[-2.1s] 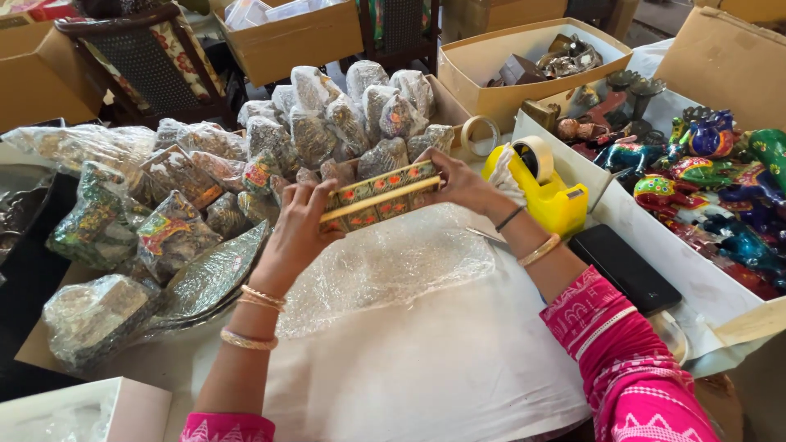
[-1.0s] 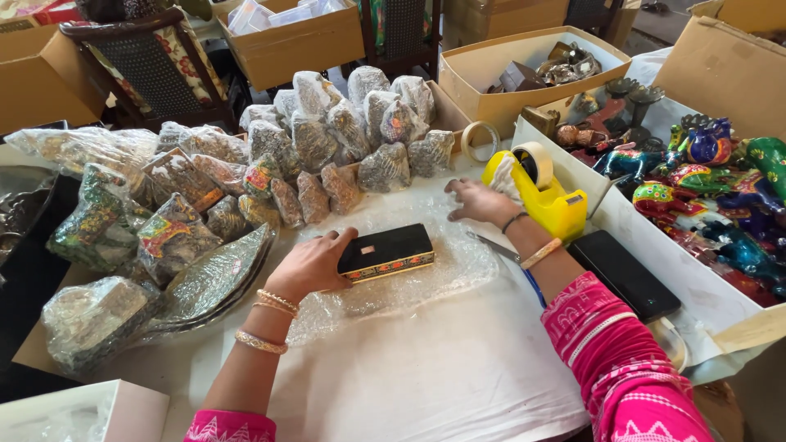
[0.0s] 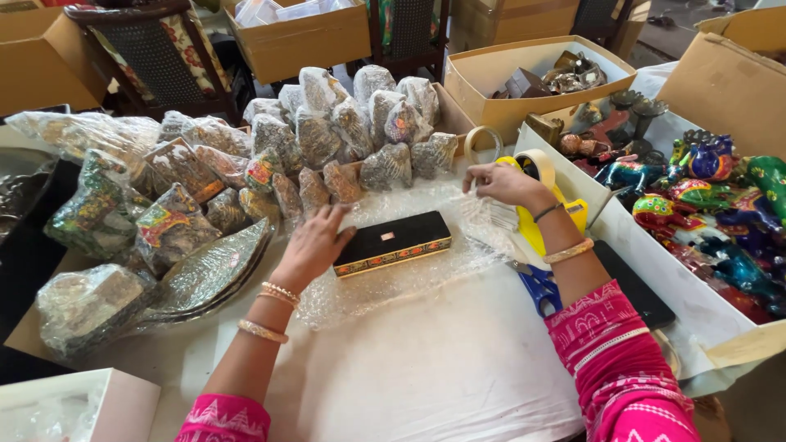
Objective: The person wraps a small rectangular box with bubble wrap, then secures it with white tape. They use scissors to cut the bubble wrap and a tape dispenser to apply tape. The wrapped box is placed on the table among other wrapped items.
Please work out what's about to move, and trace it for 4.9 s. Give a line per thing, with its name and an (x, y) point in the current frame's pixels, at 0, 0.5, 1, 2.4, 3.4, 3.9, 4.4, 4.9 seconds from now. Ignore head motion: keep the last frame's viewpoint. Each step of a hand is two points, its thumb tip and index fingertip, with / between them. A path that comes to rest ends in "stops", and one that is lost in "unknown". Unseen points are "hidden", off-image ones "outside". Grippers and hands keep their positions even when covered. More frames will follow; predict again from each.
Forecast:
left hand: (356, 234)/(350, 209) (363, 224)/(366, 218) (371, 266)/(378, 243) (375, 237)/(367, 228) (372, 239)/(379, 233) (353, 238)/(350, 223) (331, 251)/(317, 254) (322, 259)/(298, 229)
right hand: (479, 195)/(469, 188) (485, 206)/(484, 208) (440, 232)/(430, 203) (411, 227)/(404, 218) (417, 218)/(409, 222) (385, 243)/(377, 230) (376, 243)/(366, 230) (378, 244)/(357, 243)

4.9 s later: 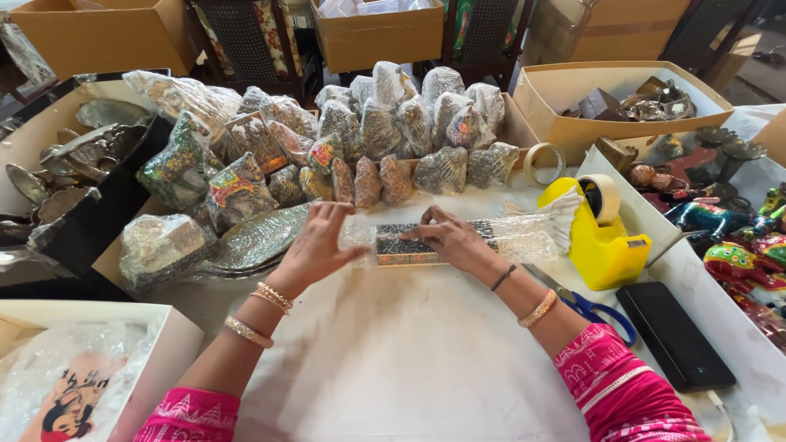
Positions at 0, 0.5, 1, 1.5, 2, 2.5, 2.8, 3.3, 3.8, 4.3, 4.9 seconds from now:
left hand: (366, 245)/(349, 213) (361, 266)/(363, 219) (371, 246)/(365, 236) (359, 244)/(366, 238) (357, 258)/(365, 250) (366, 246)/(367, 230) (362, 237)/(364, 231) (369, 248)/(379, 232) (377, 243)/(374, 225) (364, 238)/(363, 228) (414, 236)/(423, 203)
right hand: (422, 241)/(401, 237) (420, 240)/(402, 236) (421, 240)/(401, 236) (420, 240)/(402, 236) (420, 240)/(402, 236) (421, 240)/(402, 236) (420, 240)/(402, 236) (424, 241)/(405, 239) (424, 242)/(405, 238) (426, 242)/(408, 239) (433, 226)/(430, 208)

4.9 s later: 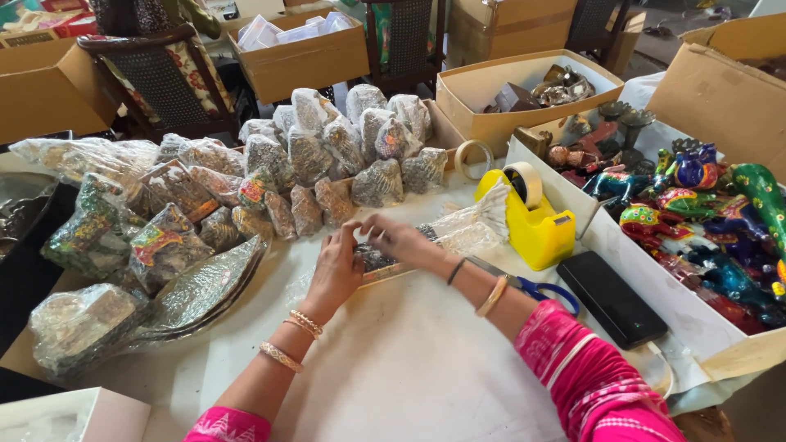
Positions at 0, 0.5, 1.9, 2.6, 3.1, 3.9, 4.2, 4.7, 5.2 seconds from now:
small painted rectangular box with black base: (386, 255) (386, 255) (355, 256) stops
clear bubble wrap sheet: (392, 252) (389, 254) (362, 257) (362, 257) (360, 255) (354, 258) stops
left hand: (356, 258)/(357, 223) (358, 256)/(363, 242) (389, 249)/(379, 234) (394, 253)/(406, 227) (393, 251)/(406, 232) (395, 251)/(407, 234) (397, 251)/(401, 233) (398, 241)/(394, 206) (391, 243)/(390, 236)
right hand: (374, 244)/(369, 226) (417, 247)/(405, 231) (431, 237)/(426, 219) (429, 233)/(423, 226) (436, 267)/(425, 244) (415, 236)/(421, 226) (405, 223)/(410, 214) (395, 234)/(393, 216) (400, 234)/(398, 227)

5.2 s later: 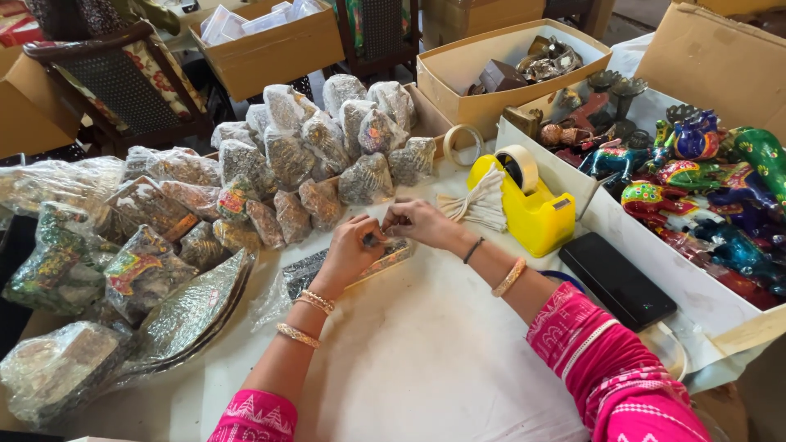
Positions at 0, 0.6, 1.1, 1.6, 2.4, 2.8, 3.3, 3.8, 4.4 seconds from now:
left hand: (381, 246)/(379, 238) (383, 242)/(381, 237) (380, 237)/(373, 235) (361, 235)/(362, 226) (383, 248)/(365, 227) (381, 249)/(367, 227) (378, 248)/(370, 226) (373, 249)/(369, 214) (375, 246)/(369, 234)

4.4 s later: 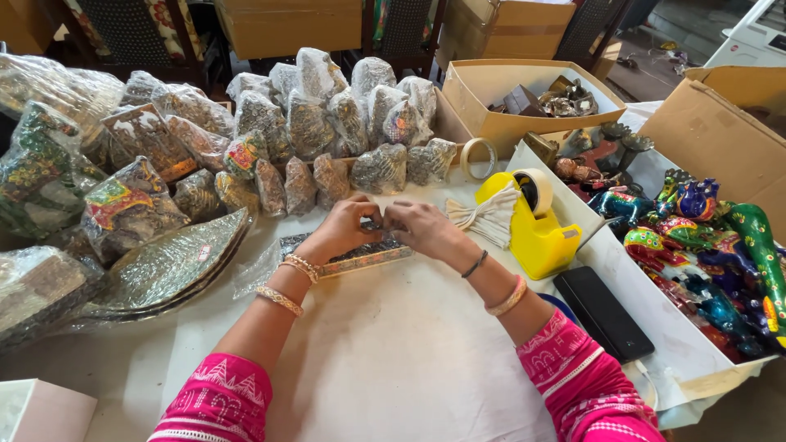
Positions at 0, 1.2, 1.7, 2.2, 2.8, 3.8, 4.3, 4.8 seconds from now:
left hand: (382, 237)/(378, 224) (391, 239)/(379, 210) (396, 254)/(379, 225) stops
right hand: (393, 234)/(390, 223) (395, 246)/(391, 227) (401, 265)/(386, 238) (399, 265)/(384, 233) (401, 269)/(385, 231) (393, 247)/(386, 228) (399, 253)/(384, 231) (401, 257)/(387, 231)

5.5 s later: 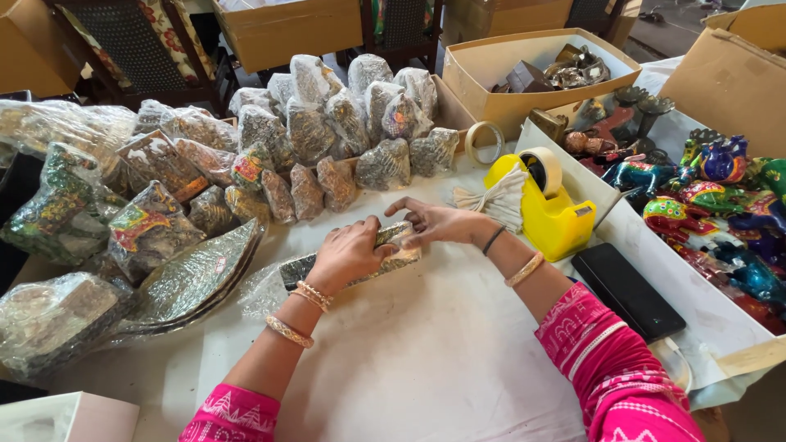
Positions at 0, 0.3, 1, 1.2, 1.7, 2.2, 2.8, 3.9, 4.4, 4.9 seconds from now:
left hand: (395, 248)/(371, 236) (396, 248)/(372, 233) (391, 248)/(375, 232) (391, 249)/(375, 230) (390, 248)/(376, 229) (392, 247)/(375, 228) (392, 245)/(374, 230) (393, 245)/(374, 227) (387, 234)/(366, 219) (375, 229)/(380, 222)
right hand: (400, 246)/(386, 216) (403, 253)/(384, 219) (403, 258)/(386, 223) (402, 261)/(387, 221) (399, 259)/(385, 223) (397, 261)/(390, 224) (403, 263)/(388, 225) (409, 263)/(386, 223) (399, 228)/(394, 217) (395, 225)/(387, 216)

